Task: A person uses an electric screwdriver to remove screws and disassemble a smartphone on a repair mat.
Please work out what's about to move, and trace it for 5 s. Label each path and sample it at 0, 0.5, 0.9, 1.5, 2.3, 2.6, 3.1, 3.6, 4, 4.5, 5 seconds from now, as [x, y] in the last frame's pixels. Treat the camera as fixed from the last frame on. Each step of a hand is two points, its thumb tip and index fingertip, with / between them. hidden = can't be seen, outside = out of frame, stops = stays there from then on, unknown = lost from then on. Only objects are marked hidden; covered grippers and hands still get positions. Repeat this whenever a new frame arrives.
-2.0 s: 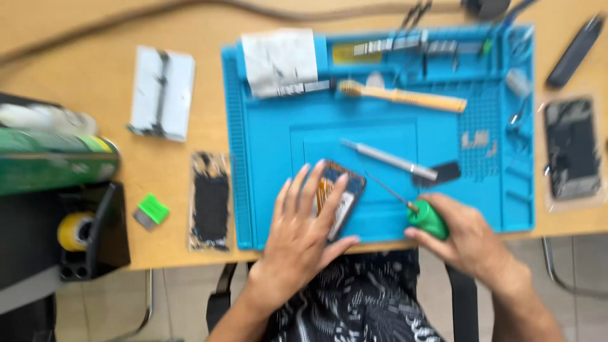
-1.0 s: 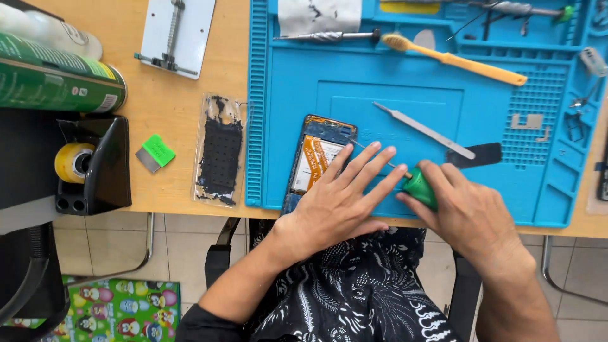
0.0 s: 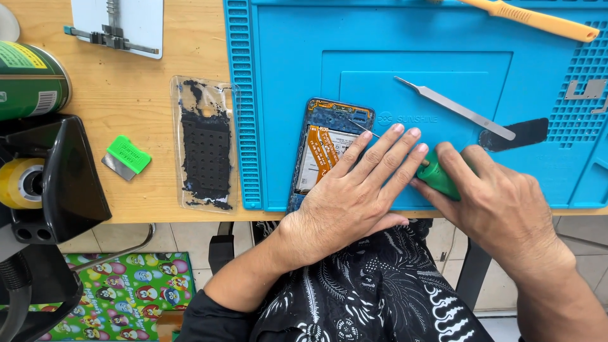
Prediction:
right hand: [415, 184]/[443, 150] [413, 183]/[438, 149] [417, 186]/[443, 151] [413, 183]/[434, 154] [415, 188]/[441, 155] [415, 188]/[437, 153] [411, 186]/[432, 154] [412, 187]/[436, 154] [412, 183]/[438, 155] [412, 181]/[433, 152] [410, 182]/[429, 148]

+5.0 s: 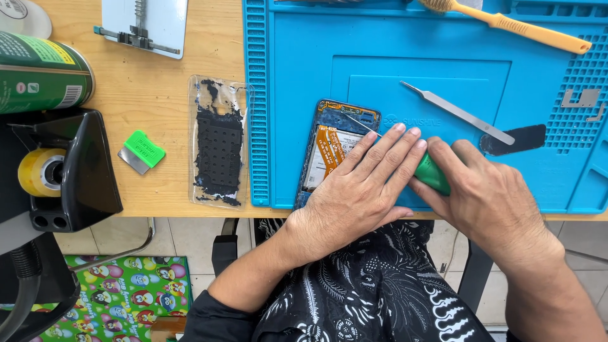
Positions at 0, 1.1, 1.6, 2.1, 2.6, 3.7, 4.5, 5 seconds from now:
green electric screwdriver: [428, 173] [531, 231] [550, 216] [561, 226] [554, 222] [555, 220] [545, 221] [548, 218]
opened blue smartphone with orange flex cables: [336, 158] [319, 156] [280, 105] [312, 140] [289, 158] [288, 163] [307, 162] [313, 171]
left hand: [416, 212]/[423, 143] [339, 186]/[355, 101] [288, 131]/[226, 100] [331, 192]/[292, 155] [397, 212]/[387, 145] [448, 245]/[450, 151] [232, 259]/[217, 271] [309, 207]/[334, 147]
right hand: [412, 183]/[431, 150] [529, 230]/[493, 193] [585, 222]/[528, 172] [594, 236]/[539, 185] [579, 231]/[533, 186] [580, 229]/[529, 184] [571, 212]/[522, 176] [578, 213]/[535, 174]

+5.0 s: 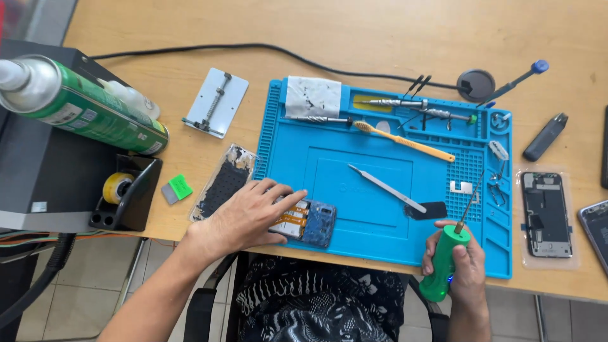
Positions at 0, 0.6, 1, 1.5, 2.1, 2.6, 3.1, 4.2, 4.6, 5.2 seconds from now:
green electric screwdriver: [447, 255] [389, 265] [352, 260] [315, 291] [314, 297] [317, 295] [318, 287] [401, 267] [438, 264] [425, 243]
opened blue smartphone with orange flex cables: [291, 219] [322, 203] [323, 202] [325, 198] [324, 197] [325, 198] [327, 196] [332, 196] [341, 201] [341, 200]
left hand: [284, 241]/[304, 192] [283, 230]/[273, 209] [325, 251]/[328, 230] [308, 244]/[314, 246] [309, 248]/[316, 233] [277, 220]/[287, 209] [316, 245]/[314, 209] [310, 223]/[300, 201] [317, 233]/[307, 194] [323, 225]/[321, 187]
right hand: [457, 245]/[436, 226] [374, 278]/[384, 250] [338, 271]/[355, 256] [313, 270]/[309, 306] [314, 272]/[310, 312] [317, 276]/[307, 291] [323, 265]/[305, 281] [411, 264]/[396, 261] [415, 275]/[432, 249] [411, 254]/[427, 232]

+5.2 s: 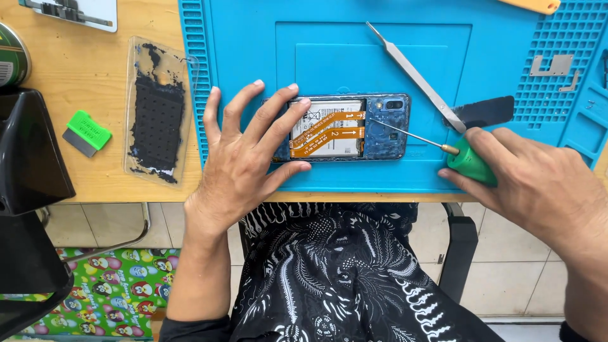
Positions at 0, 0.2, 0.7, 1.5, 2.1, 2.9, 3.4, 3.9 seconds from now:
right hand: [445, 177]/[475, 143] [444, 175]/[472, 140] [443, 176]/[468, 137] [442, 178]/[473, 152] [445, 180]/[478, 157] [443, 176]/[471, 143] [446, 174]/[477, 147] [446, 180]/[480, 154]

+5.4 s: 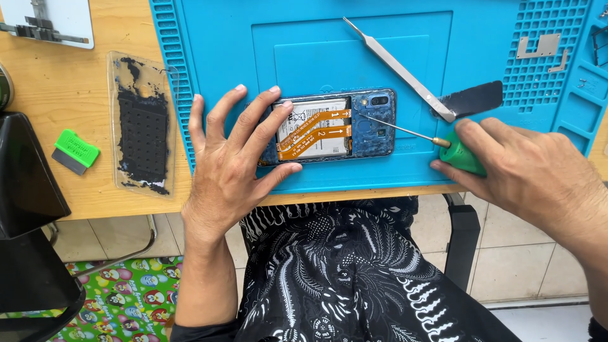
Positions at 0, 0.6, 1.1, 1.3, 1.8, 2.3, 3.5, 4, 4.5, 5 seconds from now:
green electric screwdriver: [460, 153] [458, 154] [458, 162] [458, 162] [456, 162] [474, 160] [471, 162] [473, 162] stops
right hand: [437, 169]/[475, 144] [437, 168]/[477, 146] [437, 178]/[472, 150] [436, 177]/[473, 150] [436, 179]/[474, 152] [449, 174]/[485, 145] [446, 178]/[482, 149] [448, 174]/[484, 147] [452, 175]/[488, 146] [450, 178]/[486, 147]

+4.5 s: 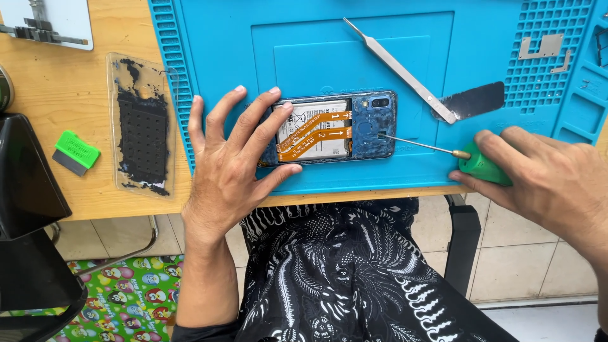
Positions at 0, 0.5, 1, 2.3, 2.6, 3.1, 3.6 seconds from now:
green electric screwdriver: [481, 164] [478, 163] [478, 162] [510, 190] [455, 205] [418, 236] [413, 235]
opened blue smartphone with orange flex cables: [325, 128] [324, 128] [324, 126] [324, 145] [326, 130] [327, 123] [320, 137]
left hand: [305, 166]/[289, 108] [304, 166]/[288, 107] [305, 166]/[289, 106] [365, 130]/[382, 131] [357, 114]/[377, 115] [392, 99]/[379, 101] [374, 116]/[381, 113]
right hand: [453, 176]/[489, 147] [451, 179]/[487, 148] [453, 175]/[489, 149] [475, 207]/[495, 171] [429, 220]/[440, 186] [395, 247]/[404, 220] [390, 237]/[400, 212]

